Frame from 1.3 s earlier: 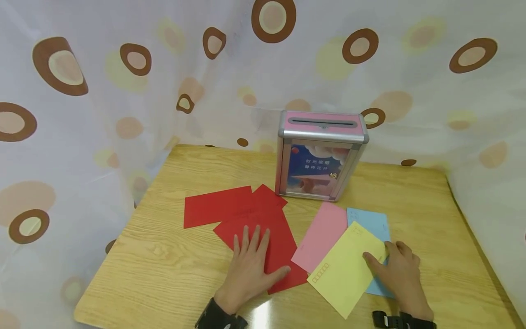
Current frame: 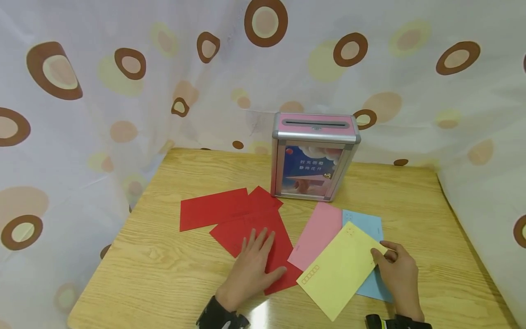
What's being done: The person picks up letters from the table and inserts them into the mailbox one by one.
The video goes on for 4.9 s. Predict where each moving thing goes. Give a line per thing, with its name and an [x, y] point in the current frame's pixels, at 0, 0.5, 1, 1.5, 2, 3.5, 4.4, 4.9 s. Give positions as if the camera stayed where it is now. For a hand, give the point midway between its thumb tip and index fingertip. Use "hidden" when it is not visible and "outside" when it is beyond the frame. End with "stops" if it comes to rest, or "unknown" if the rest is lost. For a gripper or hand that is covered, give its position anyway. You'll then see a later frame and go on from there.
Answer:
yellow envelope: [342, 269] [335, 265] [332, 253] [324, 251] [311, 239] [308, 240] [311, 191] [317, 168]
left hand: [285, 247] [300, 247] [309, 254] [298, 267] [297, 259] [294, 259] [294, 210] unknown
right hand: [377, 241] [369, 232] [365, 223] [351, 222] [329, 235] [321, 248] [328, 210] [333, 176]

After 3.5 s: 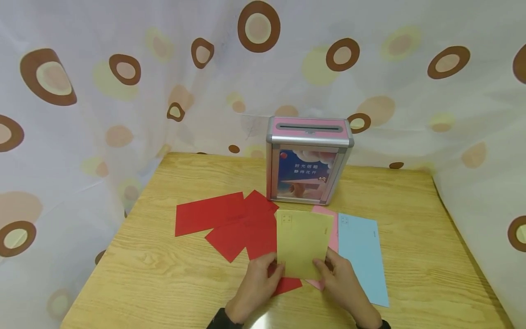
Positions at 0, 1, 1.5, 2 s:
yellow envelope: [302, 244] [305, 194] [309, 171] [304, 155]
left hand: [289, 263] [289, 214] unknown
right hand: [317, 252] [322, 213] [326, 179] [330, 163]

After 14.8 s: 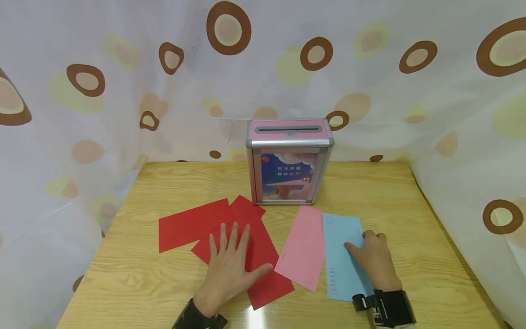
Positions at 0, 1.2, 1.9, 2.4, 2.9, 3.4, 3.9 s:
light blue envelope: [345, 257] [337, 260] [323, 243] [321, 241] [315, 229] [309, 195] hidden
right hand: [358, 236] [354, 222] [347, 206] [346, 200] [348, 193] [329, 194] unknown

